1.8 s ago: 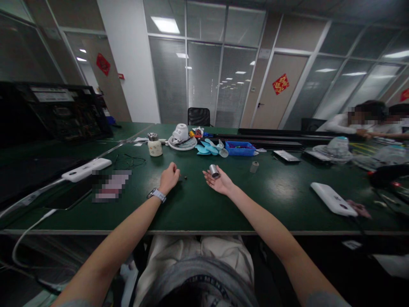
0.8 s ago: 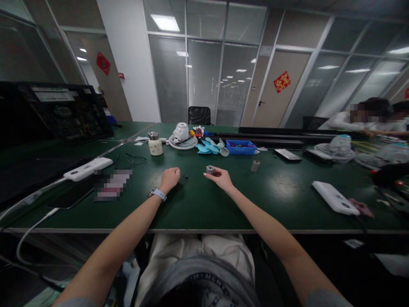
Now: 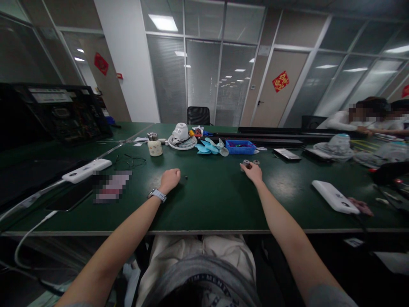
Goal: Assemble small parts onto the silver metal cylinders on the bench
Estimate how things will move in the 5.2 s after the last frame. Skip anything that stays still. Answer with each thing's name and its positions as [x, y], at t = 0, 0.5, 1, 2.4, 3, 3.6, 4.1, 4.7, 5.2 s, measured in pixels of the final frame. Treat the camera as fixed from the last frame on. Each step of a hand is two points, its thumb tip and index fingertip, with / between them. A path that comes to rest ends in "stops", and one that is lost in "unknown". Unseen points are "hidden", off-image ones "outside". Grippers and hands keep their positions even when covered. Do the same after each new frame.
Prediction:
silver metal cylinder: [247, 164] [258, 165] stops
silver metal cylinder: [256, 164] [267, 162] [267, 164] hidden hidden [268, 162] [268, 164] [202, 168] [197, 176]
small black part: [186, 177] [186, 177] [186, 177] [259, 159] [258, 160] hidden hidden hidden hidden
left hand: [178, 172]/[180, 178] [178, 172]/[180, 178] [177, 175]/[181, 178] [178, 176]/[181, 179] [177, 176]/[181, 179] [178, 176]/[181, 179] [178, 176]/[182, 179] [187, 170]/[191, 167] [196, 173]/[194, 168]
right hand: [241, 164]/[244, 167] [252, 165]/[257, 166] [196, 177]/[197, 172] [261, 160]/[261, 160] [260, 159]/[261, 159] [265, 162]/[276, 161] [264, 165]/[270, 163] [200, 170]/[204, 166] [190, 182]/[196, 179]

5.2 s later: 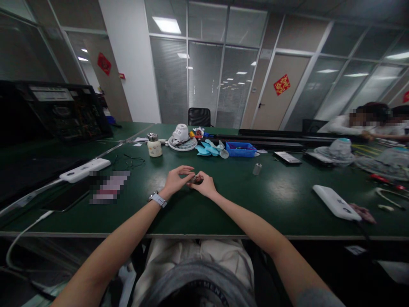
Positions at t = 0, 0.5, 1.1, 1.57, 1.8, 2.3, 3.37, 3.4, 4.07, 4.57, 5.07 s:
silver metal cylinder: [196, 179] [200, 179] [207, 173] [212, 174] [213, 174] [210, 177] [204, 173] [204, 173] [208, 171] [211, 176] [235, 172]
left hand: [195, 175]/[193, 170] [187, 178]/[185, 172] [184, 172]/[183, 169] [184, 172]/[184, 171] stops
right hand: [189, 184]/[195, 181] [195, 183]/[205, 181] [210, 169]/[206, 172] [213, 167]/[205, 170] [216, 168]/[205, 171] [212, 170]/[204, 174] [202, 177]/[202, 168] [202, 177]/[202, 168] [214, 166]/[207, 167] [208, 170]/[208, 168] unknown

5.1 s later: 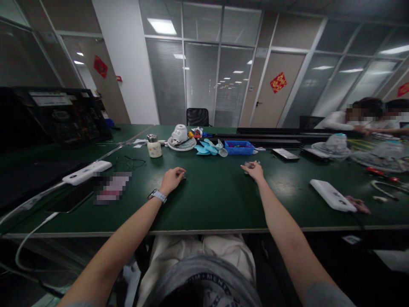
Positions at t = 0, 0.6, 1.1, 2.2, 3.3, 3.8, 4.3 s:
silver metal cylinder: [257, 164] [262, 163] [264, 164] hidden [265, 160] [198, 175] [202, 173]
silver metal cylinder: [235, 169] [256, 166] stops
small black part: [185, 178] [185, 178] [185, 178] [257, 160] hidden hidden hidden
left hand: [184, 173]/[185, 172] [183, 173]/[185, 172] [176, 171]/[178, 169] [178, 172]/[179, 169] [180, 172]/[181, 169] [195, 170]/[197, 168] [189, 167]/[188, 167]

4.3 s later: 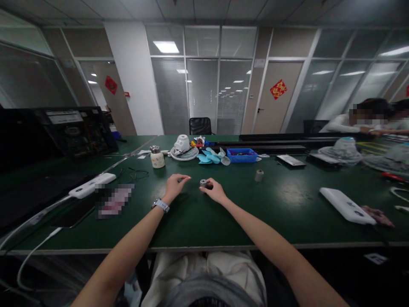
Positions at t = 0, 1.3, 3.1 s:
silver metal cylinder: [203, 184] [213, 185] [254, 174]
small black part: [190, 177] [188, 189] [188, 189]
left hand: [190, 178]/[190, 178] [183, 180]/[186, 178] [184, 184]/[187, 180]
right hand: [200, 188]/[203, 185] [216, 179]/[209, 181] [251, 172]/[254, 172]

